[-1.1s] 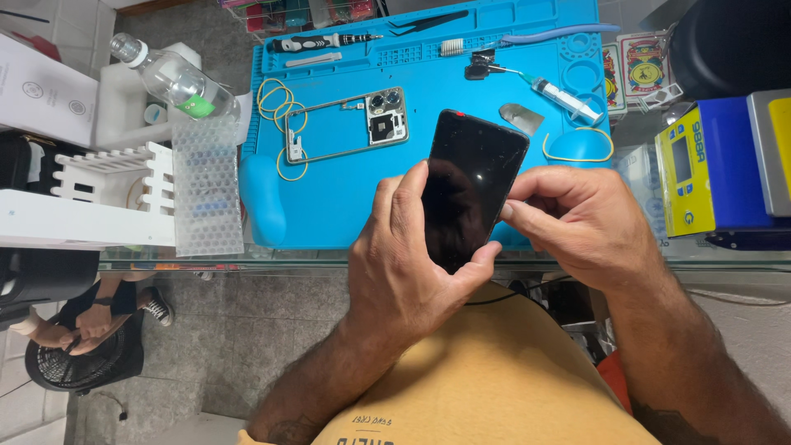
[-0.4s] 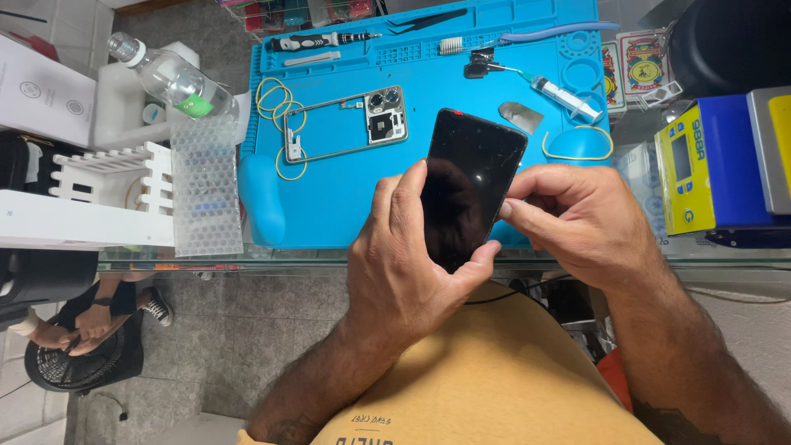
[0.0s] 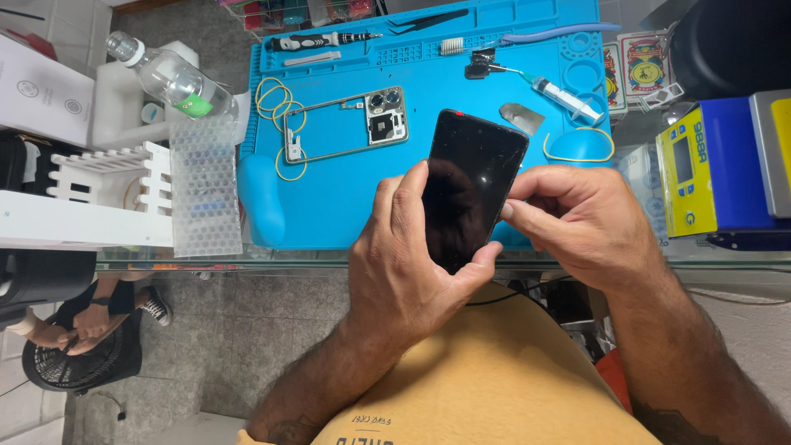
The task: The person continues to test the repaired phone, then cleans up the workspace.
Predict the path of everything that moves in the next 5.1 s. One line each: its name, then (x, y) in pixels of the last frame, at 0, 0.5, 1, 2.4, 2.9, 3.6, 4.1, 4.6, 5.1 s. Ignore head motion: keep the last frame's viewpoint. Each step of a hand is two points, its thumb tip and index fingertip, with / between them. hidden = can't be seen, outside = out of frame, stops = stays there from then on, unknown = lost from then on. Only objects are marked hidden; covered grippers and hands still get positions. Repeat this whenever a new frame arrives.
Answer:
opened black smartphone: (470, 188) (470, 187) (472, 189) (455, 205) (458, 208) (459, 207) (458, 208) (464, 208) (470, 213)
black charging cable: (494, 299) (495, 298) (495, 300) (521, 356) (520, 351) (521, 352) (520, 354) (524, 357) (529, 354)
left hand: (492, 253)/(425, 170) (493, 252)/(424, 169) (493, 254)/(426, 172) (436, 245)/(479, 179) (440, 247)/(484, 184) (440, 244)/(486, 184) (437, 242)/(481, 185) (454, 240)/(480, 186) (470, 248)/(478, 192)
right hand: (502, 212)/(508, 225) (502, 211)/(507, 224) (504, 215)/(509, 226) (491, 228)/(500, 193) (494, 226)/(482, 201) stops

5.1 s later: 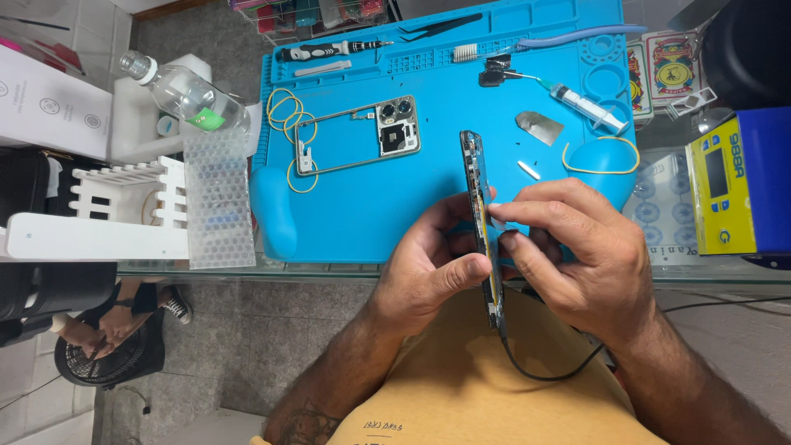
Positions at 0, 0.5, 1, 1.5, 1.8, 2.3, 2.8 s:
opened black smartphone: (483, 229) (485, 232) (465, 207) (466, 208) (470, 199) stops
black charging cable: (546, 378) (549, 379) (547, 368) (521, 344) (507, 330) hidden hidden
left hand: (483, 266)/(491, 204) (487, 271)/(492, 205) (451, 229)/(486, 197) (461, 247)/(482, 195) (453, 248)/(486, 188) (318, 364)/(397, 289) (375, 318)/(395, 319)
right hand: (510, 237)/(499, 218) (511, 237)/(501, 221) (497, 265)/(490, 213) (465, 305)/(480, 198) (478, 277)/(500, 188) (452, 249)/(499, 185) (452, 254)/(501, 193)

